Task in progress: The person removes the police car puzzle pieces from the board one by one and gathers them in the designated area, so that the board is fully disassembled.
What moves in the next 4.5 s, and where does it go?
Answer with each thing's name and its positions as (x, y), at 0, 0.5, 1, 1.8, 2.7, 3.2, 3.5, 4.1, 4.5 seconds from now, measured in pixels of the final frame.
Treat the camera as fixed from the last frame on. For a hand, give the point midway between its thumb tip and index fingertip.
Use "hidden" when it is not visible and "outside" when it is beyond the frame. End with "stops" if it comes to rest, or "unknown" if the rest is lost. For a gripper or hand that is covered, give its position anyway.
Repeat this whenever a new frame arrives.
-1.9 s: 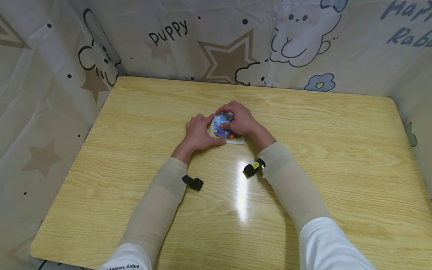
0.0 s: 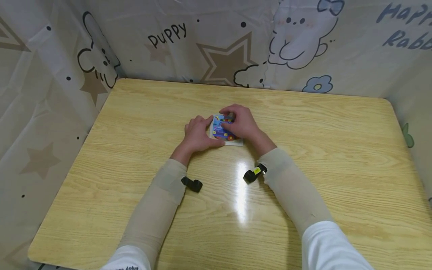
light blue corner puzzle piece: (219, 119) (219, 120) (220, 120) (220, 121) (224, 120) (224, 121) (225, 119) (226, 118) (237, 116)
right hand: (220, 119) (220, 120) (222, 121) (223, 122) (227, 120) (227, 121) (228, 119) (229, 118) (240, 116)

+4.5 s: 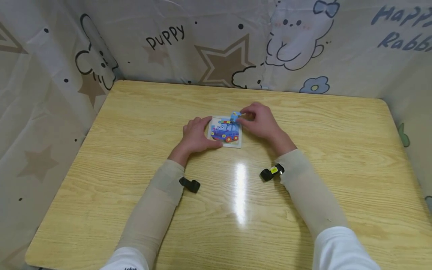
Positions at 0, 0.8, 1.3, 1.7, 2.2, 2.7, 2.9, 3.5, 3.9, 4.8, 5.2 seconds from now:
light blue corner puzzle piece: (235, 117) (258, 120) stops
right hand: (238, 117) (260, 121) (262, 121) (262, 121) (252, 120) (233, 122) (227, 122) (221, 123) stops

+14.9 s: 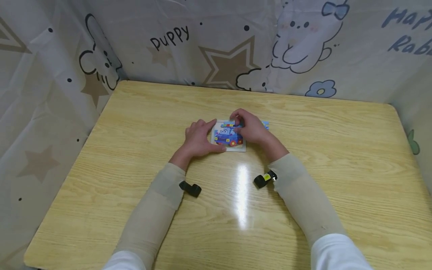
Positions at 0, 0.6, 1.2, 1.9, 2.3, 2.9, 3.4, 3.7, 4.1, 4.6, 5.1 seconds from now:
puzzle piece with police siren lights: (230, 125) (237, 131) (231, 141) (231, 141) (231, 141) (235, 142) (238, 144) (242, 145) (245, 145) (269, 135) (279, 126)
right hand: (232, 126) (235, 127) (230, 127) (235, 143) (235, 143) (236, 146) (238, 145) (239, 145) (244, 147) (269, 135) (280, 127)

